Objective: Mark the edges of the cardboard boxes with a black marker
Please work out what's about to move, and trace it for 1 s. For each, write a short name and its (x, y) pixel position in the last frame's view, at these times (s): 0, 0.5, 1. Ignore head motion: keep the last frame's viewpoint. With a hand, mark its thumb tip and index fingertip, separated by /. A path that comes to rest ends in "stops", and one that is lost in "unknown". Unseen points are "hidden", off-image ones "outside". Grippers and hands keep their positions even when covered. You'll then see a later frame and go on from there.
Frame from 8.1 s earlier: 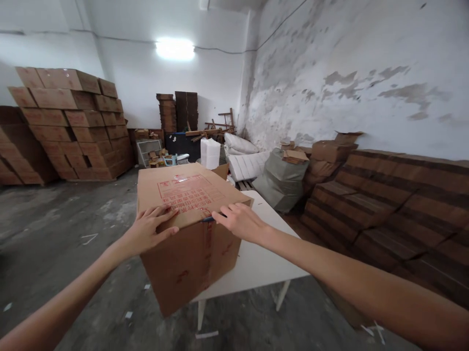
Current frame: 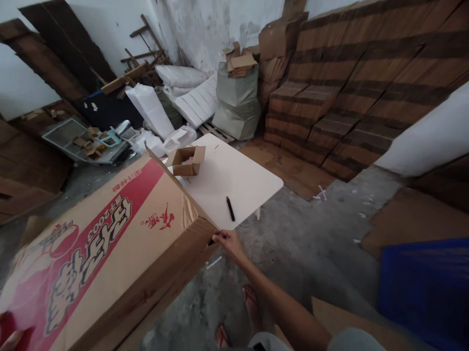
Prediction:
large cardboard box with red print: (110, 258) (94, 284) outside
right hand: (213, 234)/(221, 244) (196, 249)/(200, 249) outside

